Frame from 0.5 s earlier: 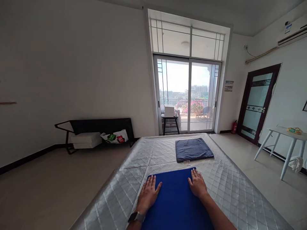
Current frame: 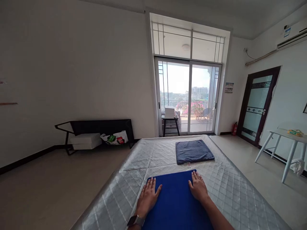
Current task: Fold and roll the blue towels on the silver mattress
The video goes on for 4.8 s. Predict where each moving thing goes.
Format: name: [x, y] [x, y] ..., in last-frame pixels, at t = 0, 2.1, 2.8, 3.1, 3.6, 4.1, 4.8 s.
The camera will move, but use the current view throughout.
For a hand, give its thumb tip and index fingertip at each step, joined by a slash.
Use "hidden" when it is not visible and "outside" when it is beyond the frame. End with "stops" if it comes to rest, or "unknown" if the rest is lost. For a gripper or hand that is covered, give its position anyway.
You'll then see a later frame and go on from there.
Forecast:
left hand: [160, 187]/[155, 179] [189, 182]/[190, 175] [155, 187]/[152, 178] [156, 185]/[151, 178] [158, 183]/[155, 177] [186, 198]/[186, 187] [154, 208]/[150, 195]
right hand: [189, 179]/[192, 171] [190, 179]/[189, 170] [189, 176]/[191, 169] [191, 177]/[192, 169] [191, 184]/[194, 175] [191, 184]/[193, 175] [193, 189]/[195, 179]

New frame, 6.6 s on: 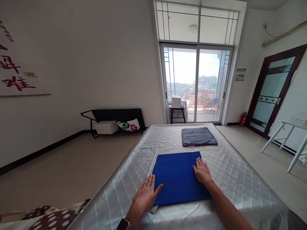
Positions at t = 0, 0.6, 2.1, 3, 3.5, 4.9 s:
right hand: [193, 164]/[196, 157] [193, 165]/[196, 158] [193, 160]/[193, 152] [193, 156]/[196, 151] [193, 161]/[196, 154] [195, 168]/[198, 160]

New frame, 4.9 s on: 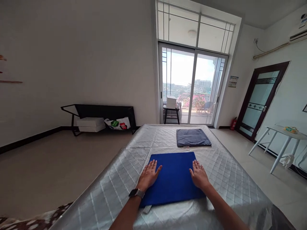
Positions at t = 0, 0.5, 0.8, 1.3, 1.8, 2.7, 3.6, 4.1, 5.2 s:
left hand: [160, 168]/[157, 162] [188, 172]/[188, 164] [178, 174]/[176, 165] [155, 174]/[151, 167] [184, 162]/[183, 155] [177, 166]/[177, 160] [157, 168]/[152, 161] [192, 174]/[190, 165] [170, 191]/[171, 179]
right hand: [190, 168]/[193, 161] [191, 173]/[192, 163] [190, 172]/[192, 163] [190, 170]/[193, 163] [187, 157]/[190, 151] [187, 157]/[190, 151] [188, 168]/[190, 160] [189, 172]/[190, 162] [190, 183]/[193, 171]

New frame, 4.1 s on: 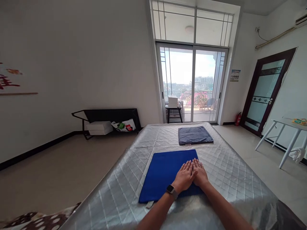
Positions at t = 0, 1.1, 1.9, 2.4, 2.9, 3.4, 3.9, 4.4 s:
bright blue square towel: [173, 172] [173, 172] [173, 172] [174, 173] [175, 173] [181, 175] [196, 157] [194, 116]
left hand: [193, 171]/[191, 162] [172, 189]/[173, 176] [144, 200]/[146, 204] [143, 199]/[146, 202] [142, 188]/[145, 184] [145, 168]/[146, 163] [172, 134]/[170, 136] [179, 116]/[179, 115]
right hand: [191, 169]/[191, 160] [192, 180]/[194, 169] [201, 191]/[199, 194] [203, 190]/[201, 194] [210, 175]/[205, 174] [225, 159]/[219, 155] [218, 132]/[215, 135] [211, 113]/[209, 113]

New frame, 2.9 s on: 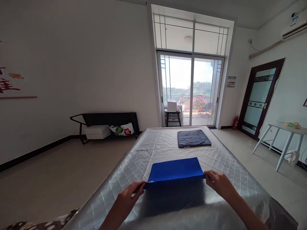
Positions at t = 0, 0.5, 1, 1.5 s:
bright blue square towel: [175, 173] [181, 174] [194, 160] [193, 120]
left hand: [144, 186]/[146, 184] [149, 166]/[149, 162] [172, 137]/[170, 139] [178, 120]/[178, 119]
right hand: [207, 174]/[203, 174] [220, 158]/[214, 155] [215, 135]/[212, 137] [209, 117]/[207, 117]

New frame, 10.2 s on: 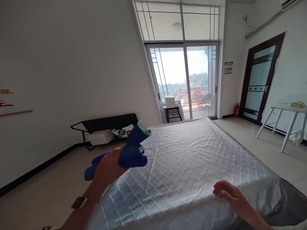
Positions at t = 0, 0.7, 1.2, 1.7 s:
bundle of rolled blue towels: hidden [161, 163] [160, 145] [160, 136]
right hand: [217, 189]/[213, 188] [169, 179]/[165, 159] [166, 147]/[162, 138] [165, 136]/[162, 135]

